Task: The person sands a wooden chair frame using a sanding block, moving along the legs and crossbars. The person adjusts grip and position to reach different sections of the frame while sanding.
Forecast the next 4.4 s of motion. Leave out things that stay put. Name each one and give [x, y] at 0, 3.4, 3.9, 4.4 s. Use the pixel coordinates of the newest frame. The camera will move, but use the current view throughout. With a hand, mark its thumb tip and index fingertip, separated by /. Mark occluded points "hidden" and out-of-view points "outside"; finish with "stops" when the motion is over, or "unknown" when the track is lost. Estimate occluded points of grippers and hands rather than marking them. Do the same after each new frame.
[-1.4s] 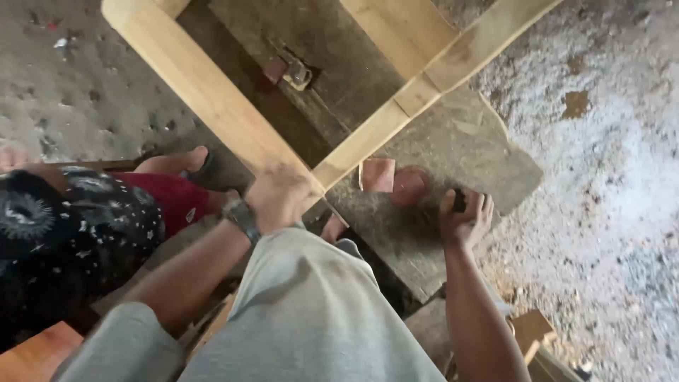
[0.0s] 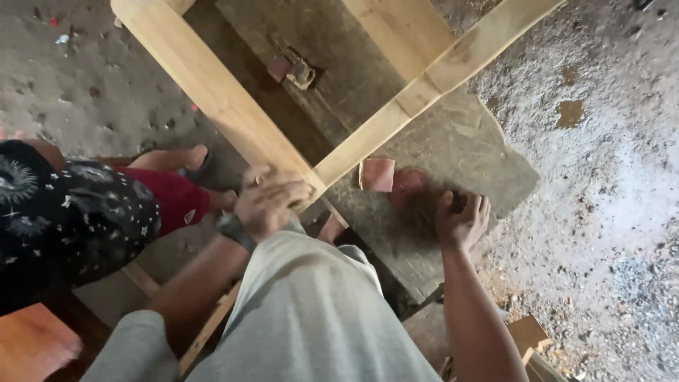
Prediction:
folded piece of sandpaper: [278, 180] [153, 20] [140, 13] [123, 6]
left hand: [288, 195]/[307, 188] [169, 39]/[166, 15] [152, 42]/[158, 3] [139, 22]/outside
right hand: [451, 193]/[462, 197] [472, 170]/[473, 181] [462, 169]/[462, 182] [461, 173]/[462, 182]

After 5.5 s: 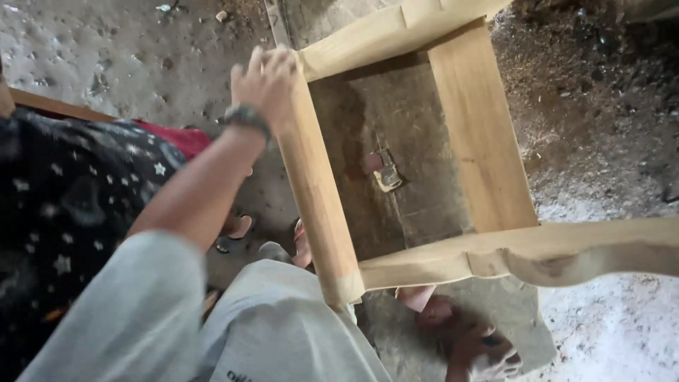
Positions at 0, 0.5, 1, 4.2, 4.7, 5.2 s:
folded piece of sandpaper: [280, 62] [282, 71] [285, 98] hidden [276, 37] [258, 40]
left hand: [275, 90]/[293, 59] [289, 95]/[299, 71] [281, 115]/[296, 87] [294, 97]/[299, 66] [261, 29]/[278, 56] [241, 3]/[273, 11]
right hand: [491, 325]/[494, 337] [492, 325]/[493, 339] [489, 326]/[493, 337] [319, 296]/[328, 273] [256, 74]/[264, 47] [248, 47]/[262, 30]

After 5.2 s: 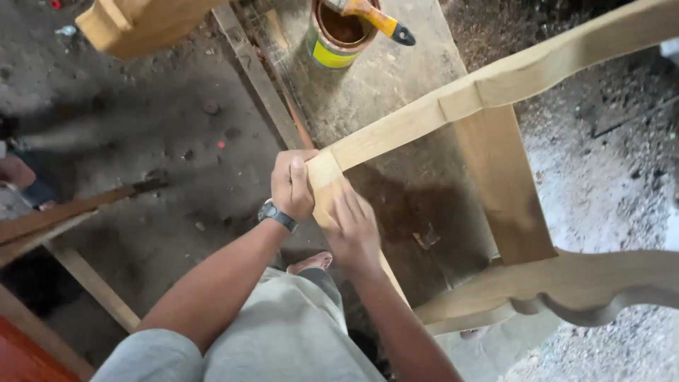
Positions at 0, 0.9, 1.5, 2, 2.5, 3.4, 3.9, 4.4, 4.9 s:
folded piece of sandpaper: [333, 202] [357, 206] [342, 187] [332, 180] [330, 162] [337, 195] [322, 171] [342, 202] [326, 170]
left hand: [296, 159]/[324, 152] [294, 157]/[297, 150] [295, 159]/[304, 150] stops
right hand: [326, 211]/[333, 190] [360, 221]/[356, 200] [341, 200]/[343, 177] [336, 194]/[334, 168] [333, 172]/[326, 156] [347, 200]/[337, 179] [337, 184]/[329, 165] [352, 209]/[341, 182] [338, 189]/[334, 161]

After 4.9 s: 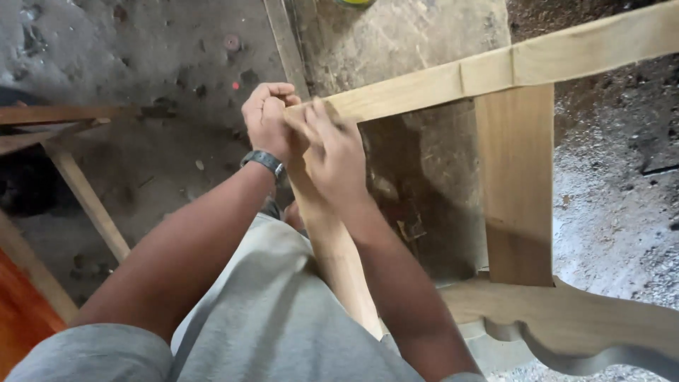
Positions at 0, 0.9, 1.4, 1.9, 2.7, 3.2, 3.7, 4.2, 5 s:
folded piece of sandpaper: [302, 122] [310, 165] [309, 144] [299, 127] [303, 171] [294, 130] [292, 112] [300, 150] [301, 171]
left hand: [276, 105]/[292, 93] [274, 104]/[289, 93] [275, 104]/[291, 91] [277, 105]/[292, 92] [275, 106]/[292, 98] [267, 122]/[267, 106] [338, 232]/[311, 175] [334, 233]/[309, 183] [322, 227]/[304, 174]
right hand: [311, 147]/[314, 113] [315, 170]/[315, 139] [320, 158]/[314, 130] [318, 143]/[313, 116] [299, 171]/[300, 139] [299, 148]/[299, 110] [298, 155]/[287, 125] [305, 172]/[291, 142] [307, 196]/[290, 164]

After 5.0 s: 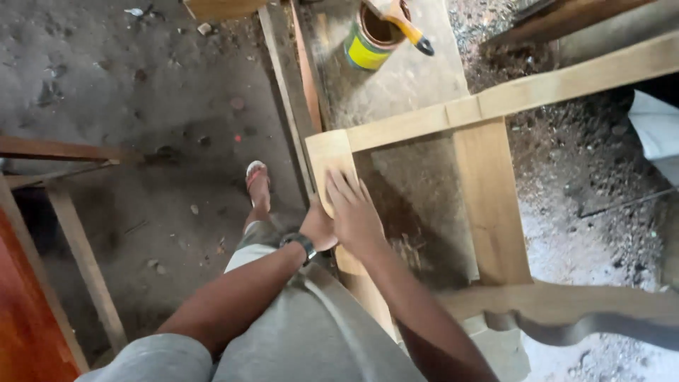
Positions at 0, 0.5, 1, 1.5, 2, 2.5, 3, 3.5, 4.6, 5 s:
folded piece of sandpaper: [334, 178] [334, 172] [320, 136] [335, 164] [338, 183] [331, 141] [338, 151] [341, 170] stops
left hand: [353, 221]/[336, 181] [354, 218]/[343, 189] [361, 223]/[342, 182] [364, 216]/[342, 186] [368, 219]/[342, 188] [365, 227]/[344, 188] [364, 226]/[344, 189] [367, 222]/[349, 183] stops
right hand: [338, 199]/[326, 172] [334, 195]/[325, 169] [320, 168]/[312, 140] [334, 184]/[325, 159] [337, 200]/[331, 176] [331, 165]/[325, 144] [336, 175]/[333, 151] [339, 188]/[337, 165] [337, 184]/[338, 159] [338, 181]/[336, 158]

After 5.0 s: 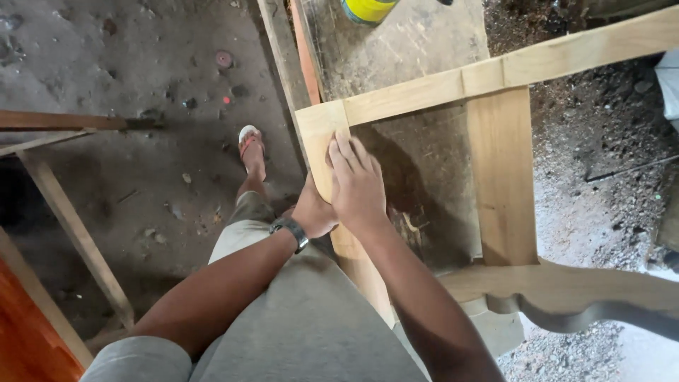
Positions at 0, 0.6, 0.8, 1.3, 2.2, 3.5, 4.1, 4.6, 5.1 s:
folded piece of sandpaper: [335, 146] [327, 131] [328, 124] [327, 122] [337, 134] [336, 113] [387, 160] [288, 170] [312, 101]
left hand: [365, 209]/[337, 162] [364, 210]/[334, 158] [362, 209]/[332, 159] [358, 212]/[331, 162] [354, 215]/[327, 168] [367, 208]/[337, 166] [329, 189]/[322, 185] [288, 148]/[281, 170] [328, 110]/[314, 106]
right hand: [333, 165]/[331, 139] [329, 155]/[323, 129] [321, 147]/[320, 128] [326, 151]/[320, 123] [334, 160]/[328, 132] [336, 139]/[334, 110] [377, 194]/[380, 165] [340, 219]/[342, 208] [376, 215]/[384, 210]

